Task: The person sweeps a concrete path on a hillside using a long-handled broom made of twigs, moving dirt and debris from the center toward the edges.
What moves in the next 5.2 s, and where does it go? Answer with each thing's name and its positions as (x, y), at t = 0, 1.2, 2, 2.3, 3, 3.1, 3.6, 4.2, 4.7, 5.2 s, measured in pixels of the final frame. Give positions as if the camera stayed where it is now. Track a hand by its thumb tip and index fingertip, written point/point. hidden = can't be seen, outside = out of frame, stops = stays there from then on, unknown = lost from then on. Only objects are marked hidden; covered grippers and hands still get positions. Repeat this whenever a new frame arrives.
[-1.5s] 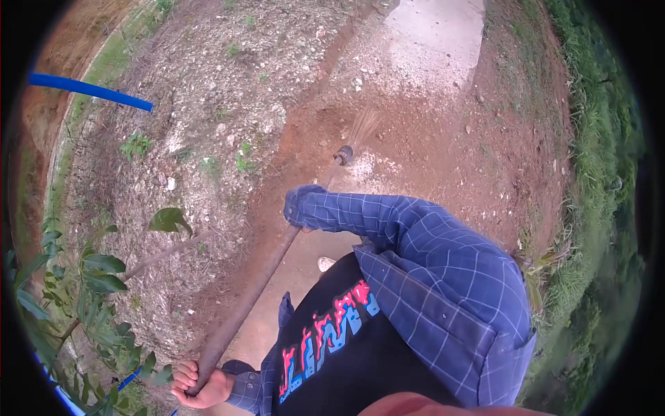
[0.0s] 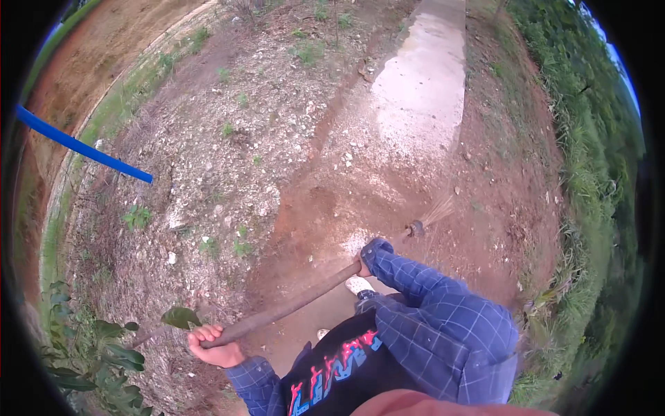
long-handled twig broom: (335, 280) (349, 262) (378, 269) (358, 291) (336, 289) (325, 297) (345, 286) (300, 306) (344, 317) (318, 266)
left hand: (189, 334)/(202, 339) (203, 324)/(223, 331) (270, 253)/(283, 264) (188, 344)/(213, 340) (182, 309)/(180, 305) (163, 342)/(158, 334) (239, 324)/(237, 317) outside (186, 332)/(184, 324) (249, 369)/(250, 361)
right hand: (361, 269)/(360, 263) (365, 258)/(364, 253) (407, 275)/(407, 271) (378, 285)/(380, 280) (356, 284)/(355, 281) (347, 288)/(346, 285) (362, 275)/(362, 271) (303, 296)/(299, 286) (363, 310)/(365, 308) (331, 246)/(327, 240)

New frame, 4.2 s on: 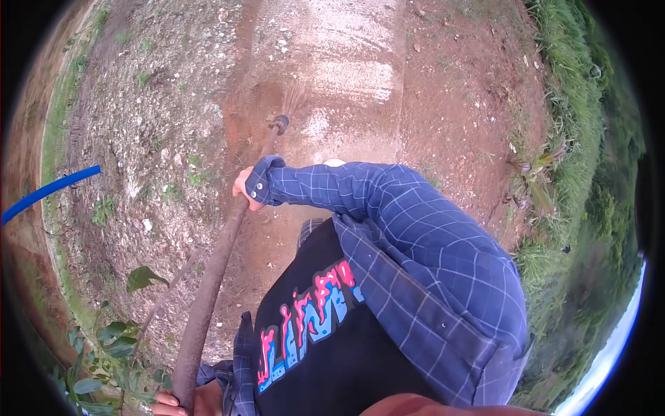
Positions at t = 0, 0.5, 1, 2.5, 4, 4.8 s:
long-handled twig broom: (234, 220) (298, 213) (248, 165) (235, 163) (295, 219) (318, 279)
left hand: outside (144, 301)/(137, 295) (188, 319)/(185, 310) (178, 336)/(175, 330) (145, 305)/(143, 302) (218, 320)/(218, 317)
right hand: (255, 203)/(248, 194) (331, 196)/(333, 192) (274, 136)/(268, 133) (264, 125)/(258, 120) (337, 194)/(337, 190) (361, 250)/(363, 244)

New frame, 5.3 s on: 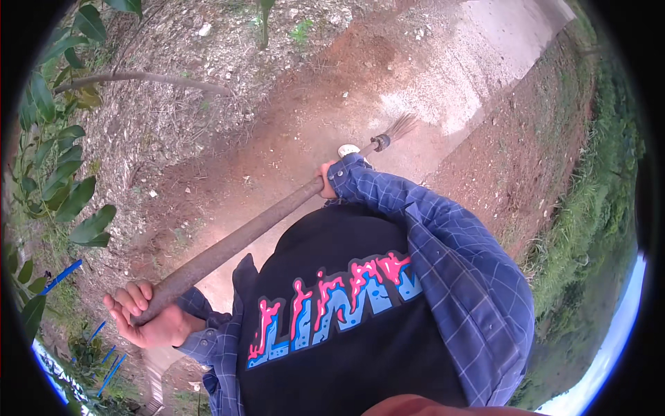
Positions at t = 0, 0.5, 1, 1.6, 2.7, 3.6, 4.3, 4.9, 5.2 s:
long-handled twig broom: (291, 203) (279, 226) (267, 233) (364, 139) (391, 82) (367, 104) (398, 82) (382, 72) (377, 75)
left hand: (115, 319)/(111, 304) (165, 341)/(153, 335) outside (274, 384)/(253, 381) (262, 189)/(255, 182) (273, 303)/(273, 298) (314, 152)/(303, 150) (252, 163)/(240, 160) (235, 274)/(218, 267)
right hand: (320, 192)/(321, 189) (310, 203)/(308, 201) (298, 202)/(297, 199) (371, 142)/(370, 139) (399, 89)/(396, 85) (368, 123)/(368, 119) (402, 84)/(400, 79) (380, 82)/(375, 80) (376, 87)/(373, 82)

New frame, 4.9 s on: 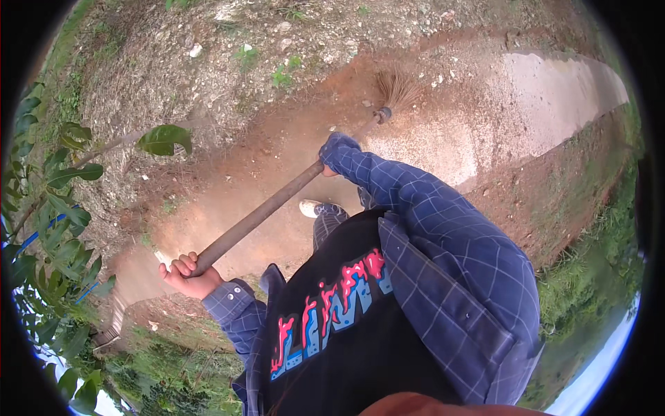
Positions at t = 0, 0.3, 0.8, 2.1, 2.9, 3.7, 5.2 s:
long-handled twig broom: (306, 177) (287, 192) (300, 192) (266, 235) (267, 222) (263, 231) (283, 182)
left hand: (167, 276)/(162, 273) (156, 328)/(150, 323) (144, 290)/(137, 284) (165, 354)/(162, 349) (170, 268)/(166, 264) (175, 280)/(172, 275) (146, 219)/(146, 214)
right hand: (325, 164)/(323, 160) (307, 182)/(305, 175) (322, 183)/(320, 179) (282, 218)/(285, 215) (299, 207)/(299, 204) (282, 229)/(279, 223) (302, 184)/(301, 172)

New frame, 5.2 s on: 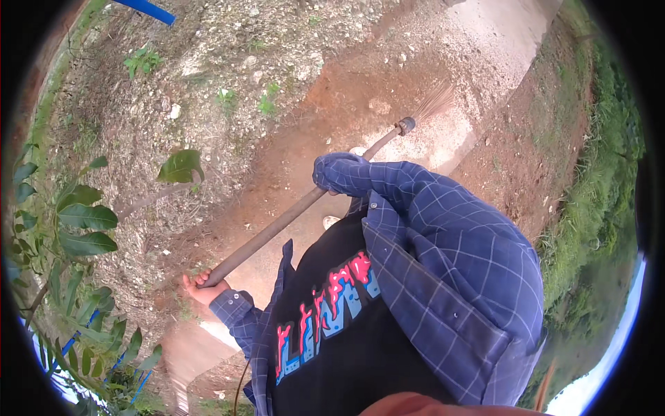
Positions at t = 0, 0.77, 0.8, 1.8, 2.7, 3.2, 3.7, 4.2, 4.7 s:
long-handled twig broom: (314, 196) (336, 120) (335, 120) (322, 94) (421, 141) (430, 206) (434, 267) (440, 292) (434, 269)
left hand: (186, 284)/(185, 279) (196, 233)/(189, 225) (216, 218)/(210, 209) (118, 241)/(100, 222) (262, 81)/(259, 71) (520, 251)/(576, 228) outside outside (558, 401)/outside
right hand: (332, 190)/(327, 180) (347, 122)/(348, 120) (352, 118)/(354, 116) (334, 108)/(327, 100) (419, 149)/(426, 146) (437, 224)/(443, 227) (399, 287)/(402, 290) (398, 299)/(399, 301) (392, 288)/(393, 291)

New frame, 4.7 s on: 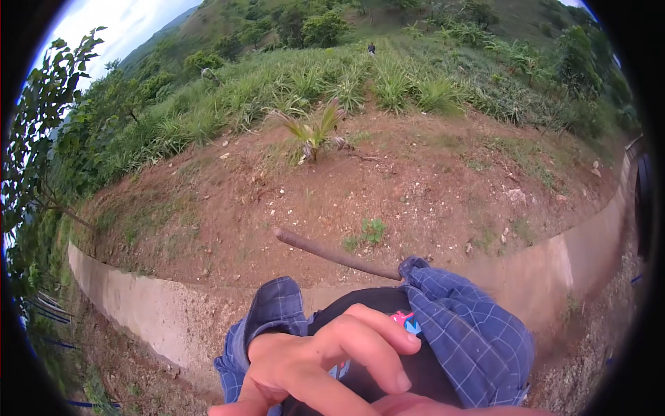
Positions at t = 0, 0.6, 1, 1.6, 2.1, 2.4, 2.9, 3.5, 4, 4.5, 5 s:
long-handled twig broom: (359, 264) hidden hidden hidden hidden (349, 280) (357, 327) outside outside outside outside
left hand: (231, 404)/outside (219, 392)/outside (238, 385)/(353, 397) (238, 370)/(379, 377) (256, 361)/(407, 354) outside/(383, 350) outside outside outside unknown

